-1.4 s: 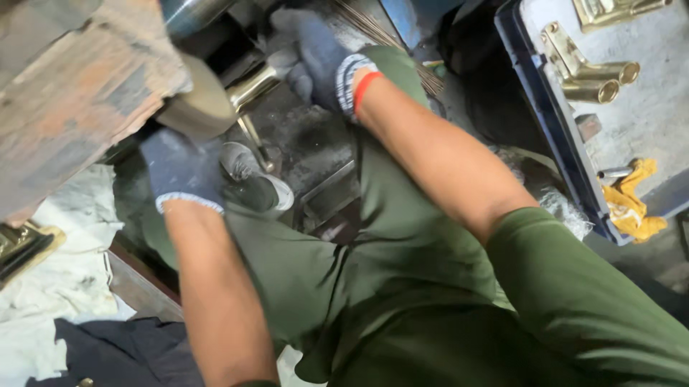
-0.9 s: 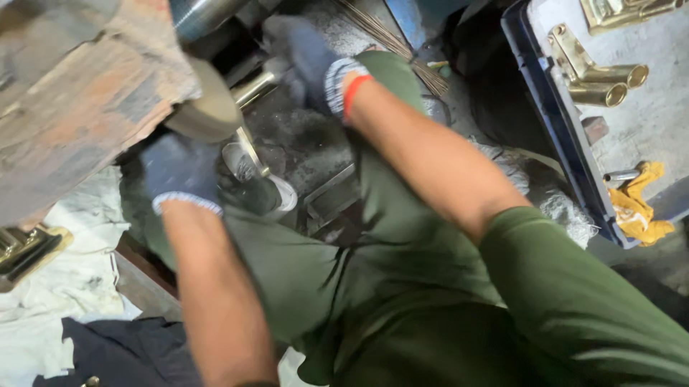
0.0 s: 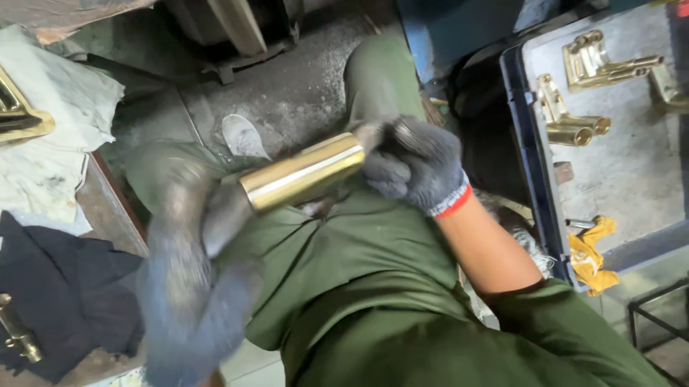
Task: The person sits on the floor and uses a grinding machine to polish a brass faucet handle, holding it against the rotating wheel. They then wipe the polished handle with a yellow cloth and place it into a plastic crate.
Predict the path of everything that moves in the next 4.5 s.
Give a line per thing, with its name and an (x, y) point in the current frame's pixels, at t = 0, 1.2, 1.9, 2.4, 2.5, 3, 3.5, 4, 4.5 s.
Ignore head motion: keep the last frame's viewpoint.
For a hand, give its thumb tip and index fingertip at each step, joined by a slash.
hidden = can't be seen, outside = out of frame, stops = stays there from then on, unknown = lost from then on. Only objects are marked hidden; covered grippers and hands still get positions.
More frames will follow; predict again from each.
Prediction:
brass faucet body with thick cylinder and flat spout: (303, 172) (324, 245) (320, 230) (292, 147) (285, 109) (247, 80) (261, 73) (282, 64) (284, 63)
left hand: (235, 250)/(186, 170) (260, 309)/(230, 207) (252, 307)/(236, 215) (232, 185)/(241, 148) (235, 129)/(240, 105) (196, 94)/(211, 78) (202, 69)/(230, 78) (262, 103)/(225, 60) (207, 50)/(239, 62)
right hand: (403, 120)/(366, 142) (431, 221)/(385, 208) (410, 219)/(391, 207) (349, 124)/(348, 142) (334, 89)/(340, 115) (287, 55)/(290, 69) (305, 51)/(307, 66) (322, 54)/(329, 70) (323, 60)/(324, 72)

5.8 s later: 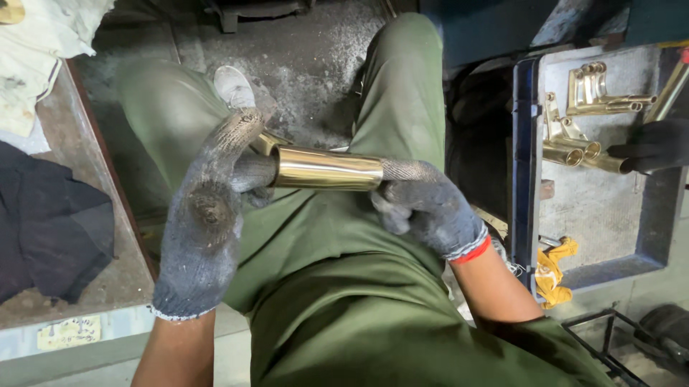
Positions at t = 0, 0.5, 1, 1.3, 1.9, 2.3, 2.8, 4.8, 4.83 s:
brass faucet body with thick cylinder and flat spout: (326, 170) (287, 159) outside outside outside outside stops
slim brass faucet handle with threaded end: hidden outside outside outside outside outside outside (249, 146) (255, 144)
left hand: (211, 178)/(244, 121) (166, 188)/(211, 131) outside/(33, 226) (75, 271)/(101, 237) (123, 243)/(123, 222) (95, 249)/(101, 228) (150, 157)/(170, 149) unknown
right hand: (394, 192)/(368, 182) (361, 155)/(314, 161) outside/(33, 136) outside outside outside (353, 113)/(343, 102) (318, 168)/(316, 141) (339, 166)/(342, 144)

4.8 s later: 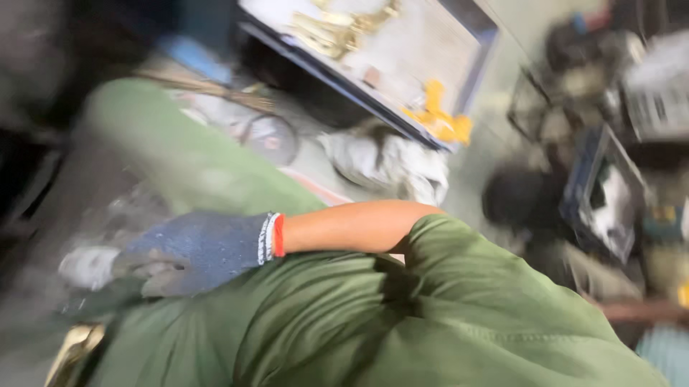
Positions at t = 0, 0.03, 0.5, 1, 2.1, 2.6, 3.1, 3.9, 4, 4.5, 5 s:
slim brass faucet handle with threaded end: (91, 341) (93, 334) (145, 271) (190, 247) (131, 283) (162, 280) (182, 279) (182, 296) (182, 276) (205, 277) (227, 263)
yellow cloth: (439, 116) (439, 116) (421, 112) (437, 133) (262, 190) (275, 173) (259, 193) (242, 219) (232, 235) (237, 233) (214, 217)
right hand: (165, 287)/(139, 271) (180, 265)/(161, 249) (422, 133)/(432, 131) (456, 160)/(443, 149) (279, 196)/(249, 157) (291, 188)/(267, 151) (279, 200)/(243, 171) (264, 236)/(227, 197) (258, 240)/(217, 203) (261, 243)/(216, 223) (247, 221)/(198, 197)

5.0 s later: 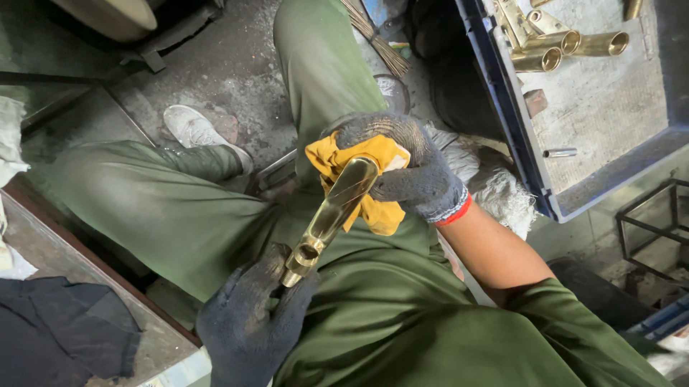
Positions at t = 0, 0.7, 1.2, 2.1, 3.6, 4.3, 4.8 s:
slim brass faucet handle with threaded end: (329, 218) (326, 221) (316, 212) (308, 217) (293, 232) (312, 195) (316, 195)
yellow cloth: (360, 178) (356, 176) (358, 179) (348, 179) (322, 228) (357, 161) (353, 155)
left hand: (309, 273)/(277, 255) (315, 291)/(283, 263) (297, 265)/(290, 247) (279, 260)/(251, 233) (263, 221)/(253, 198) (276, 252)/(245, 223) (288, 260)/(251, 237)
right hand: (379, 197)/(346, 145) (369, 195)/(339, 141) (367, 206)/(342, 144) (355, 214)/(340, 160) (335, 250)/(309, 202) (367, 182)/(354, 117) (366, 169)/(352, 102)

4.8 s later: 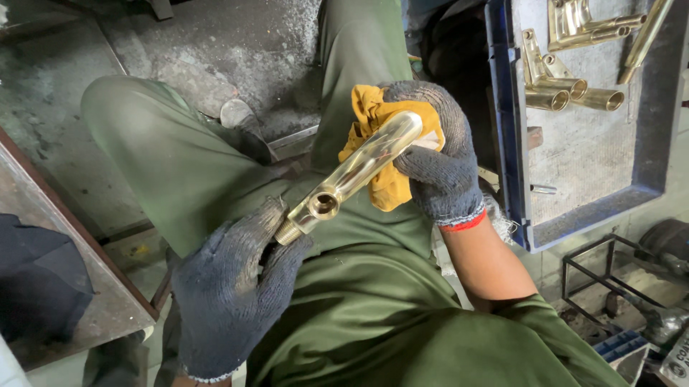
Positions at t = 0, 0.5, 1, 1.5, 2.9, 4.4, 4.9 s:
slim brass faucet handle with threaded end: (349, 177) (353, 176) (357, 174) (353, 170) (331, 159) (314, 150) (303, 157)
yellow cloth: (390, 145) (384, 140) (384, 137) (376, 140) (363, 140) (306, 149) (320, 155)
left hand: (307, 238)/(276, 206) (318, 247)/(288, 216) (327, 249)/(292, 213) (334, 255)/(297, 219) (283, 234)/(293, 233) (294, 236)/(311, 242) (280, 238)/(270, 224)
right hand: (403, 161)/(399, 93) (401, 154)/(396, 88) (401, 148)/(394, 84) (396, 145)/(400, 81) (404, 140)/(385, 82) (320, 143)/(303, 121) (324, 148)/(303, 125)

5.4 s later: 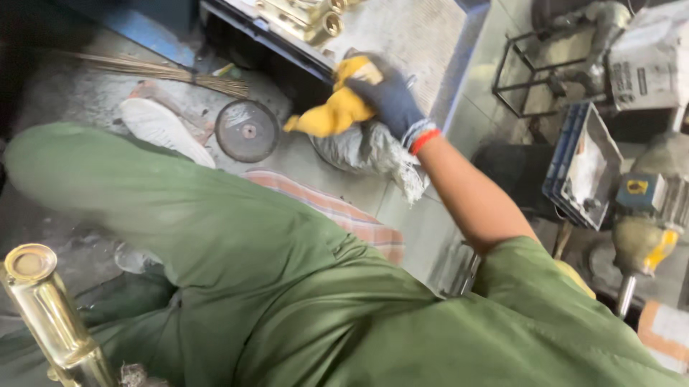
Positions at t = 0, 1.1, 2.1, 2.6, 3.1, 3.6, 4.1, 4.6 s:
slim brass faucet handle with threaded end: hidden outside (83, 303) (124, 305) (133, 320) (134, 326) (165, 332) (141, 338)
yellow cloth: (339, 102) hidden (404, 109) stops
right hand: (354, 81)/(355, 63) (97, 223)/(44, 197) (91, 217)/(43, 186) (100, 229)/(68, 225) (121, 266)/(76, 262) (133, 316)/(85, 311) (161, 358)/(111, 355) (167, 349)/(120, 345)

